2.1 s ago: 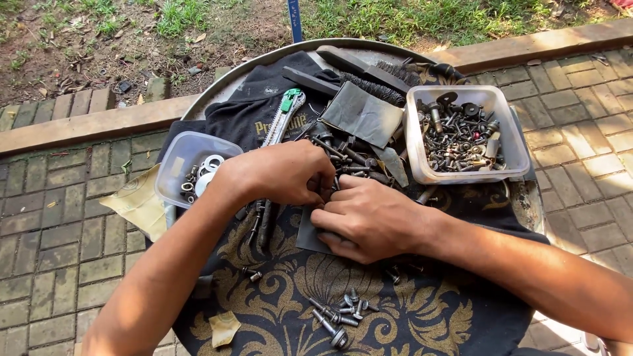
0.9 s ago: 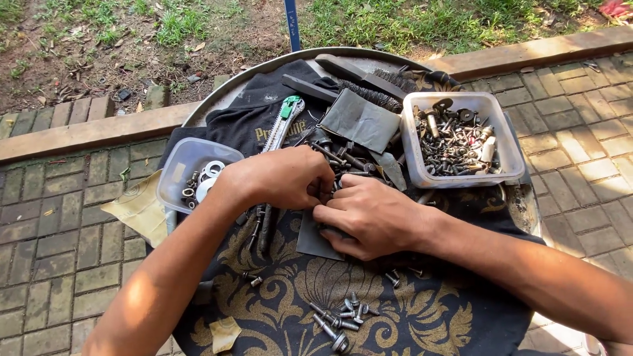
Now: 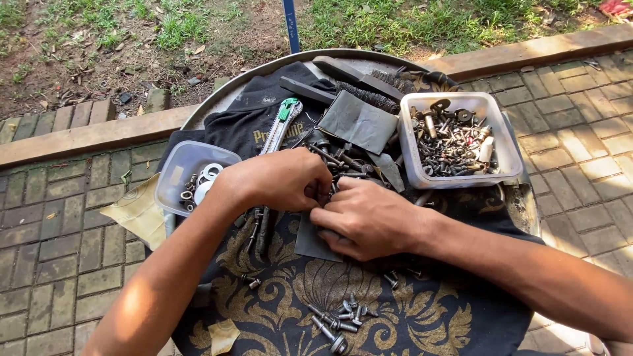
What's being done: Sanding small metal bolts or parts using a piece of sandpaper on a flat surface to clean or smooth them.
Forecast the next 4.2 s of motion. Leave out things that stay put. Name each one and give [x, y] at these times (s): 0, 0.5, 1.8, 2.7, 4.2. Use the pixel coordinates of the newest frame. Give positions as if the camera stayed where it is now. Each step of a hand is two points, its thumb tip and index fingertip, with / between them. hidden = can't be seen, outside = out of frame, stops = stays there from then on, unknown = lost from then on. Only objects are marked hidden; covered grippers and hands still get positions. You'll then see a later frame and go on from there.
right hand: [320, 233]/[326, 228] [322, 243]/[322, 238] [324, 225]/[327, 221] [322, 247]/[321, 246] [321, 229]/[324, 228]

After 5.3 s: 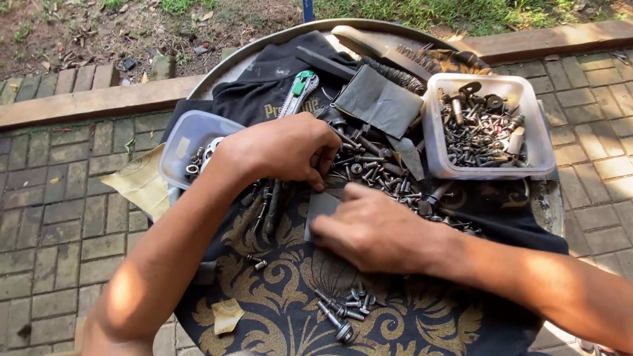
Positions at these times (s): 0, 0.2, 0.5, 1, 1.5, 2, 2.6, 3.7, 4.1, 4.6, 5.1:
small grey sandpaper piece: [328, 219] [332, 217] [330, 221] [327, 217] [326, 220] [327, 222] [327, 221] [332, 220] [334, 222] [334, 223] [341, 232]
left hand: [324, 190]/[324, 173] [321, 190]/[321, 172] [322, 189]/[323, 173] [314, 191]/[320, 173] [313, 194]/[317, 174] [314, 193]/[319, 173] [314, 191]/[320, 175] [317, 190]/[321, 172] [312, 182]/[319, 173] [312, 184]/[318, 172] [313, 188]/[319, 173]
right hand: [320, 234]/[323, 237] [325, 200]/[331, 197] [316, 203]/[323, 203] [307, 231]/[311, 232] [304, 241]/[307, 238] [308, 228]/[307, 222] [309, 227]/[310, 229] [309, 233]/[310, 229] [316, 221]/[315, 198] [320, 220]/[320, 215] [321, 213]/[325, 204]

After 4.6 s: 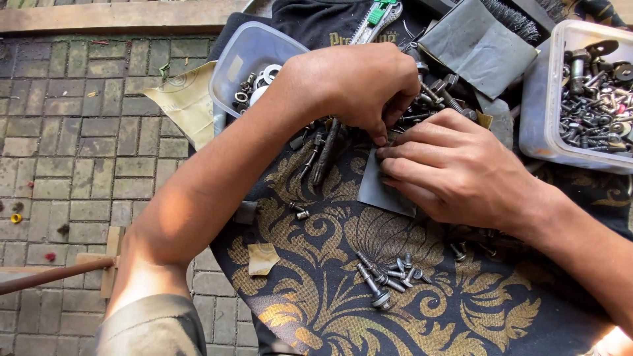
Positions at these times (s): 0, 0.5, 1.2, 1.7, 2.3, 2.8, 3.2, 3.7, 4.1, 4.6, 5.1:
small grey sandpaper piece: [388, 184] [394, 195] [392, 197] [392, 196] [392, 198] [394, 195] [391, 190] [395, 194] [392, 201] [397, 224] [398, 234]
right hand: [386, 177]/[385, 172] [385, 170]/[393, 160] [377, 186]/[385, 171] [386, 169]/[385, 153] [390, 176]/[394, 169] [398, 166]/[409, 161] [385, 197]/[396, 193] [402, 157]/[412, 152] [391, 176]/[397, 171] [382, 190]/[398, 191] [400, 165]/[407, 155]

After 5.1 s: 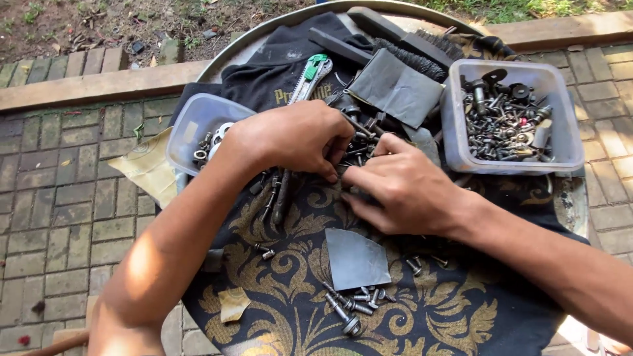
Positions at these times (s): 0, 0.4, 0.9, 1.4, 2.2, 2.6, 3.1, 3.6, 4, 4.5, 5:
small grey sandpaper piece: [356, 260] [356, 260] [361, 229] [354, 196] [340, 209] stops
small flat-headed metal bolt: hidden [351, 175] [381, 138] [351, 168] hidden hidden hidden hidden hidden hidden hidden
left hand: [328, 180]/[329, 163] [349, 211]/[335, 187] [337, 216]/[337, 197] [336, 172]/[347, 162] [328, 172]/[336, 172] [330, 176]/[337, 172] [339, 183]/[342, 170] [336, 183]/[338, 175] stops
right hand: [348, 196]/[351, 186] [354, 181]/[357, 162] [390, 126]/[377, 138] [360, 171]/[360, 160] [340, 211]/[352, 212] [334, 220]/[348, 223] [348, 192]/[355, 189] [341, 217]/[342, 214] [348, 195]/[354, 195] [341, 223]/[346, 224] [345, 204]/[354, 200]

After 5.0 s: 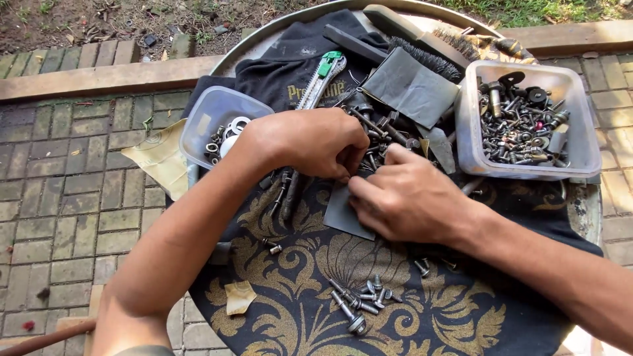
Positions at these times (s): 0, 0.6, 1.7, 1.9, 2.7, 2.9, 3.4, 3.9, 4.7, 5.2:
right hand: [355, 202]/[365, 198] [355, 211]/[362, 205] [352, 194]/[375, 195] [347, 220]/[362, 220] [354, 192]/[377, 195] [350, 218]/[364, 219] [353, 196]/[373, 202] [344, 224]/[362, 226] [352, 192]/[376, 195] [348, 216]/[364, 218]

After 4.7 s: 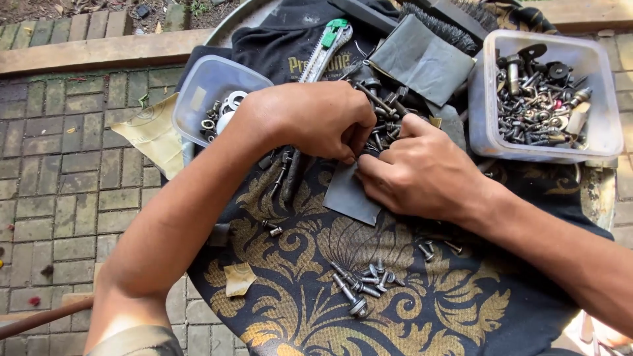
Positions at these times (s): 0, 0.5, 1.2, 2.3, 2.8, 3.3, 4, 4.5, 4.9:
left hand: [350, 162]/[353, 155] [351, 164]/[355, 155] [350, 164]/[353, 157] [341, 154]/[349, 150] stops
right hand: [357, 173]/[382, 176] [352, 198]/[368, 200] [348, 207]/[369, 209] [361, 189]/[384, 190] [345, 209]/[377, 213] [356, 181]/[380, 181] [348, 179]/[378, 179] [342, 209]/[369, 204] [341, 205]/[373, 204]

